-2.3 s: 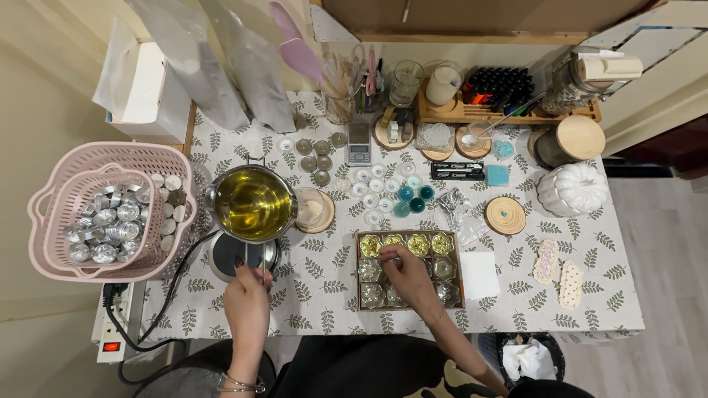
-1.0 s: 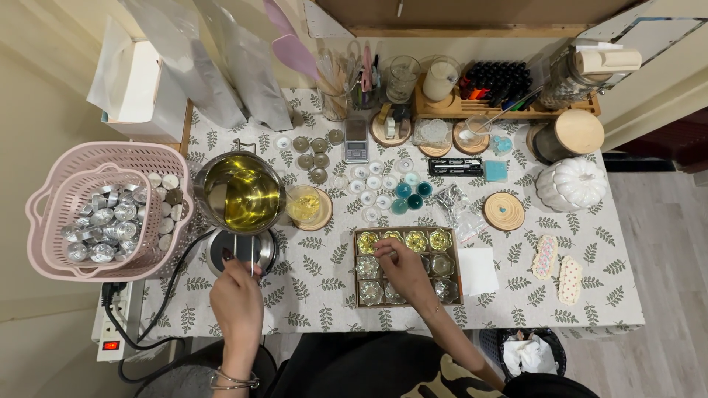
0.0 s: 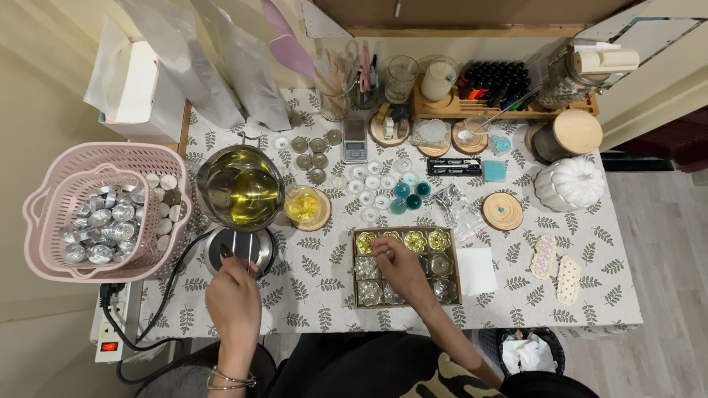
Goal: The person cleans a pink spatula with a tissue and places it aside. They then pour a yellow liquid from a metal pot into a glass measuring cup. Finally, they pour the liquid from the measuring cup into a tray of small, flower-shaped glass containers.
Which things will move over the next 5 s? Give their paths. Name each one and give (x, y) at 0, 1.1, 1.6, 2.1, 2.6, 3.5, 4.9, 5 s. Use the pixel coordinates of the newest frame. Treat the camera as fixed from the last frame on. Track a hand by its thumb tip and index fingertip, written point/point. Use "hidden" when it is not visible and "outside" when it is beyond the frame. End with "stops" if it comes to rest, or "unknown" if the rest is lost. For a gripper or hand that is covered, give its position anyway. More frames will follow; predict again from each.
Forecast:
metal pot with long wire handle: (240, 188) (251, 185) (252, 183) (254, 183) (249, 188) (253, 188) (235, 194) (233, 195)
white paper tissue: (477, 271) (477, 271) (477, 271) (477, 271) (477, 271) (474, 262) (336, 177) (332, 175)
right hand: (380, 256)/(372, 245) (378, 256)/(369, 247) (378, 257)/(369, 248) (377, 257)/(368, 248) (375, 258)/(369, 249) (472, 267)/(490, 267) (354, 168)/(348, 169) (350, 166)/(344, 168)

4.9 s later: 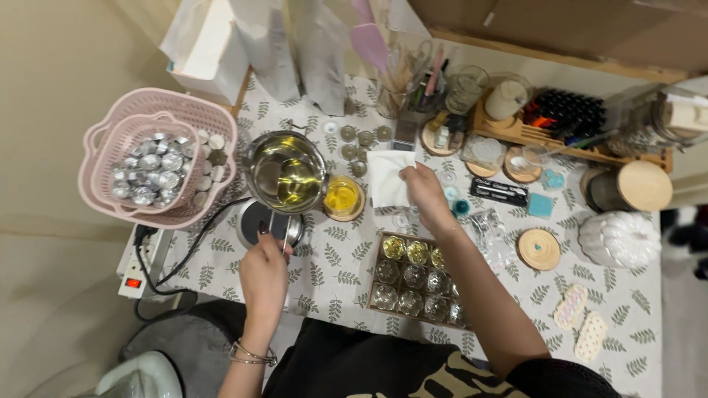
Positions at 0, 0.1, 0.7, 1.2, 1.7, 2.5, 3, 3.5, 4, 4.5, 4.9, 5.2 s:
metal pot with long wire handle: (287, 171) (285, 172) (288, 180) (288, 181) (288, 180) (294, 176) (282, 189) (262, 192) (258, 202) (268, 204) (271, 212) (268, 216)
white paper tissue: (389, 179) (386, 176) (377, 168) (375, 167) (378, 174) (351, 193) (351, 172) (325, 204) (302, 229) (310, 217) (342, 167) (362, 208)
left hand: (266, 230)/(290, 256) (265, 231)/(290, 257) (270, 239)/(296, 261) (271, 242)/(300, 264) (271, 240)/(298, 263) (274, 240)/(305, 263) (264, 256)/(296, 277) (248, 268)/(281, 284) (246, 276)/(279, 291) (253, 274)/(284, 294) (249, 278)/(281, 298) (246, 276)/(271, 295)
right hand: (404, 172)/(396, 171) (400, 170)/(393, 170) (392, 159)/(384, 163) (391, 158)/(383, 160) (395, 164)/(388, 166) (362, 181)/(349, 179) (369, 164)/(356, 160) (347, 189)/(332, 187) (323, 216)/(310, 197) (321, 209)/(319, 190) (360, 169)/(364, 147) (392, 195)/(369, 184)

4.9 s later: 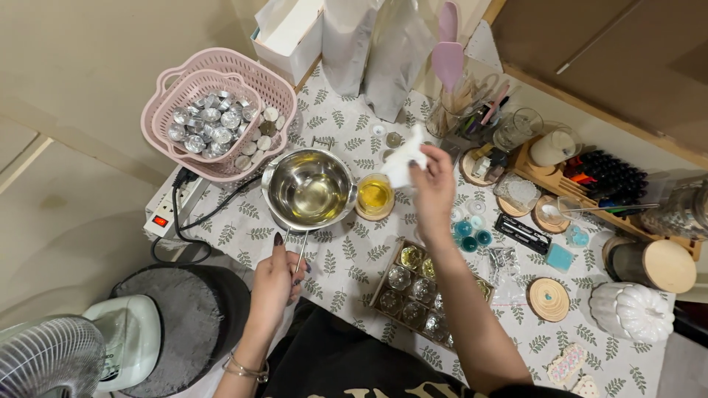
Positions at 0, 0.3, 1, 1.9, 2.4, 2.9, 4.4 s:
metal pot with long wire handle: (309, 189) (302, 192) (301, 191) (292, 182) stops
white paper tissue: (406, 158) (411, 202) (396, 216) (488, 264) (583, 316) (510, 342) hidden
left hand: (279, 243)/(302, 271) (272, 242)/(290, 266) (260, 231)/(279, 249) (439, 242)/(443, 228) (475, 252)/(474, 232) (473, 255)/(470, 236) (392, 243)/(402, 234)
right hand: (410, 168)/(418, 149) (432, 200)/(411, 186) (427, 211)/(404, 204) (515, 262)/(514, 248) (612, 318)/(612, 309) (537, 333)/(531, 326) (530, 283)/(519, 273)

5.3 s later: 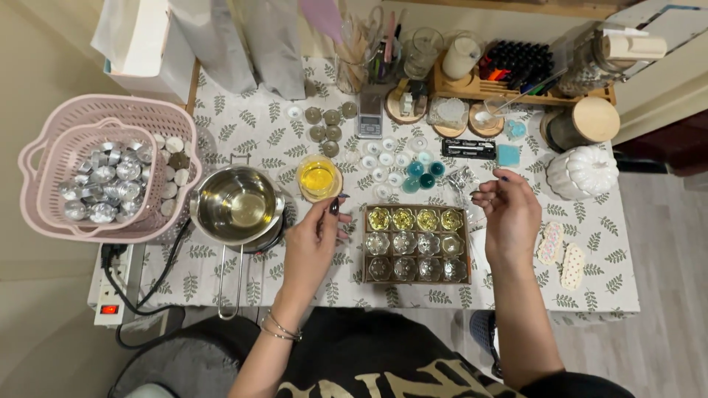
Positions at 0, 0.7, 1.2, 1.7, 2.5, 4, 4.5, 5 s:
left hand: (334, 214)/(339, 198) (356, 205)/(361, 191) (357, 207)/(360, 190) (354, 205)/(358, 190) (346, 199)/(347, 179) (348, 256)/(343, 242) (342, 249)/(339, 235) (350, 244)/(346, 228)
right hand: (506, 182)/(498, 172) (494, 188)/(487, 180) (470, 196)/(460, 190) (468, 208)/(457, 201) (467, 190)/(456, 185) (467, 229)/(461, 221) (470, 222)/(462, 214) (467, 214)/(460, 207)

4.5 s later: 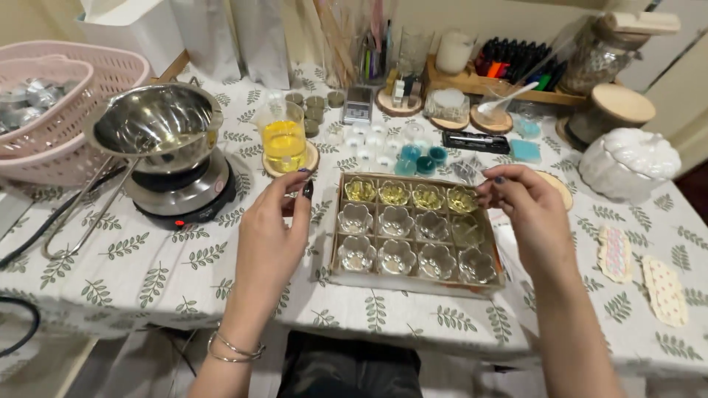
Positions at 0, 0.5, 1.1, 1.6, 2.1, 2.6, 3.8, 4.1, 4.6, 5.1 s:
left hand: (303, 196)/(301, 176) (316, 184)/(312, 162) (330, 158)/(326, 136) (343, 149)/(339, 131) (348, 145)/(344, 123) (348, 145)/(347, 124) (336, 208)/(333, 185) (340, 183)/(337, 158) stops
right hand: (502, 184)/(488, 175) (495, 161)/(482, 154) (502, 158)/(487, 151) (497, 152)/(480, 148) (499, 149)/(484, 144) (487, 148)/(475, 147) (493, 190)/(477, 186) (483, 174)/(470, 170) (500, 189)/(485, 182) (495, 176)/(480, 173)

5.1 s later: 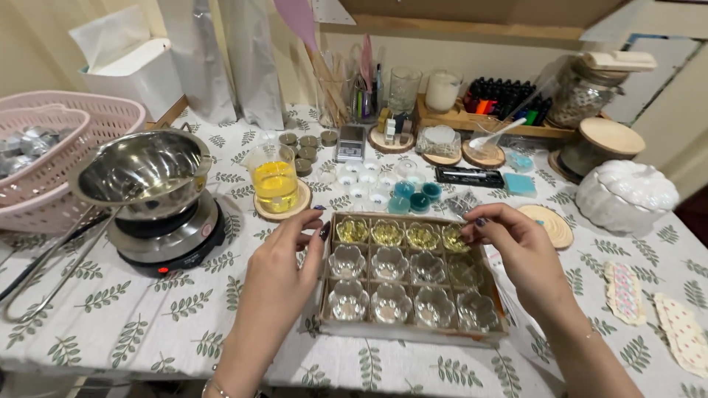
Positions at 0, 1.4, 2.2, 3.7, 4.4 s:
left hand: (318, 237)/(315, 213) (151, 332)/(140, 315) (40, 315)/outside (144, 325)/(116, 302) (143, 327)/(126, 301)
right hand: (485, 225)/(469, 221) (382, 225)/(371, 225) (280, 259)/(271, 259) (198, 305)/(217, 271) (200, 304)/(220, 268)

